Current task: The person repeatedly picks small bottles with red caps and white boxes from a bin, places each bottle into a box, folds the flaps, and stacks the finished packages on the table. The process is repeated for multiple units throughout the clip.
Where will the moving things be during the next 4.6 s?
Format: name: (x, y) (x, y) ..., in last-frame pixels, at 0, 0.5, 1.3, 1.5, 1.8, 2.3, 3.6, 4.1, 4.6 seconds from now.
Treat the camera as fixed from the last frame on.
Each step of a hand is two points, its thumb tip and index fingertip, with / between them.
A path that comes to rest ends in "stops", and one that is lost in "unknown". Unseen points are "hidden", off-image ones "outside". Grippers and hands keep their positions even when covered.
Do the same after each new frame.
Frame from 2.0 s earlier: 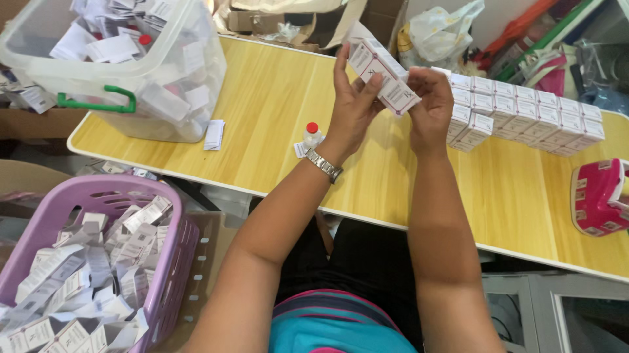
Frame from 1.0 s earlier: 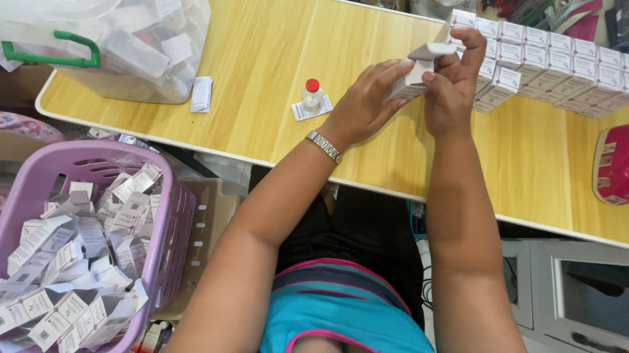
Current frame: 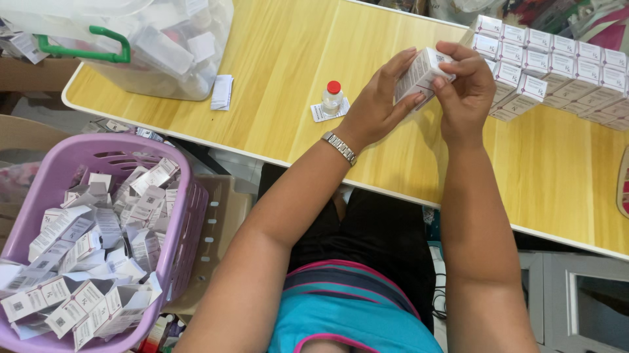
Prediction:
small white printed carton: (423, 76) (414, 76) (415, 78) (407, 81) (415, 87) (403, 73) (401, 83) (408, 89) (414, 83)
small clear bottle with red cap: (332, 98) (332, 98) (332, 98) (332, 98) (332, 98) (332, 98) (332, 98) (327, 101) (323, 117)
left hand: (422, 99)/(410, 52) (417, 93)/(408, 52) (424, 96)/(408, 46) (415, 96)/(400, 67) (423, 101)/(412, 71) (413, 96)/(392, 49) (401, 101)/(396, 55) (407, 104)/(405, 71) (412, 106)/(404, 69)
right hand: (436, 80)/(446, 73) (431, 71)/(447, 73) (432, 73)/(410, 66) (445, 81)/(430, 50) (447, 65)/(423, 54) (392, 91)/(406, 72) (410, 99)/(410, 69) (322, 102)/(329, 87) (322, 113)/(328, 105)

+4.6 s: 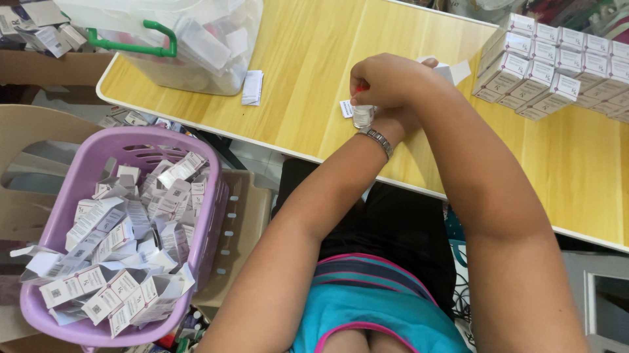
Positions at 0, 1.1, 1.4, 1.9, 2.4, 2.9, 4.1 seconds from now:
small clear bottle with red cap: (362, 108) (346, 110) (346, 108) (496, 48) (479, 69) (478, 71) (447, 54)
folded white paper leaflet: (350, 108) (344, 103) (343, 122) (452, 51) (434, 63) (427, 55) (409, 58)
left hand: (441, 100)/(434, 64) (438, 107)/(433, 64) (439, 107)/(432, 60) (448, 95)/(430, 47) (444, 68)/(446, 48) (420, 54)/(433, 37) (441, 78)/(425, 43)
right hand: (357, 105)/(362, 97) (352, 127)/(344, 97) (345, 123)/(346, 110) (478, 33)/(484, 36) (483, 46)/(480, 48) (515, 47)/(485, 55) (444, 72)/(468, 32)

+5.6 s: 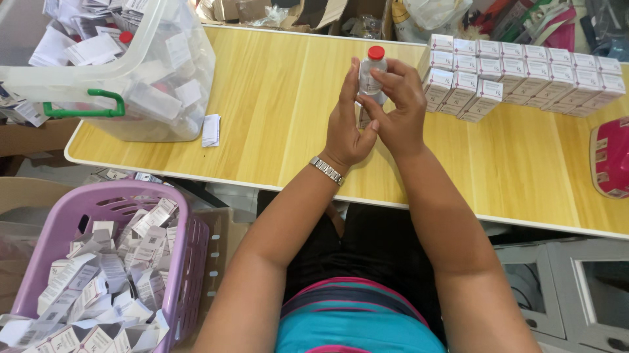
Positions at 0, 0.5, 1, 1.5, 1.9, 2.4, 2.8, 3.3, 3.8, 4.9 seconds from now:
small clear bottle with red cap: (374, 73) (377, 78) (381, 77) (376, 84) (373, 87) (373, 90) (377, 86) (379, 80) (382, 84) (374, 84)
left hand: (375, 118)/(349, 65) (376, 111)/(348, 63) (375, 106)/(330, 55) (373, 104)/(340, 60) (367, 102)/(359, 74) (370, 107)/(359, 78) (376, 114)/(363, 72) (378, 112)/(363, 70) (376, 109)/(359, 81) (372, 111)/(358, 76)
right hand: (358, 98)/(372, 72) (358, 100)/(377, 78) (370, 89)/(392, 71) (364, 97)/(387, 57) (361, 95)/(372, 72) (359, 98)/(378, 78) (363, 94)/(382, 75) (366, 89)/(384, 68) (366, 93)/(387, 63) (359, 98)/(378, 82)

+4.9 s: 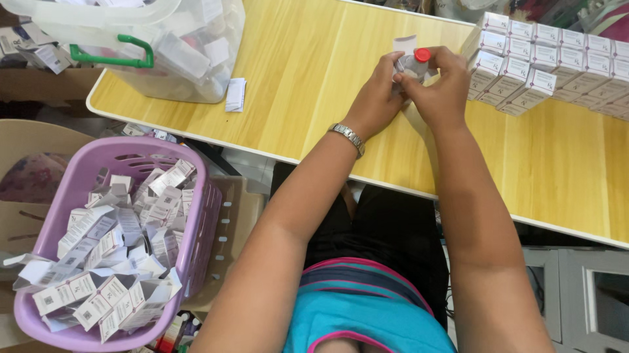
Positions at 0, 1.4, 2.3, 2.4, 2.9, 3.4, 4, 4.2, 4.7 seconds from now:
small white printed carton: (403, 80) (399, 82) (406, 81) (407, 81) (407, 80) (402, 78) (489, 132) (559, 127) (557, 86)
small clear bottle with red cap: (416, 64) (402, 73) hidden hidden hidden hidden hidden hidden hidden
left hand: (408, 93)/(400, 53) (398, 85)/(398, 58) (408, 93)/(389, 52) (408, 94)/(390, 53) (409, 95)/(394, 55) (407, 86)/(390, 50) (389, 82)/(397, 67) (387, 82)/(396, 72) (386, 92)/(397, 74)
right hand: (397, 78)/(421, 62) (426, 67)/(433, 48) (420, 70)/(417, 66) (420, 69)/(416, 68) (420, 69)/(417, 66) (405, 85)/(408, 74) (478, 133)/(499, 112) (538, 130)/(581, 120) (537, 87)/(585, 71)

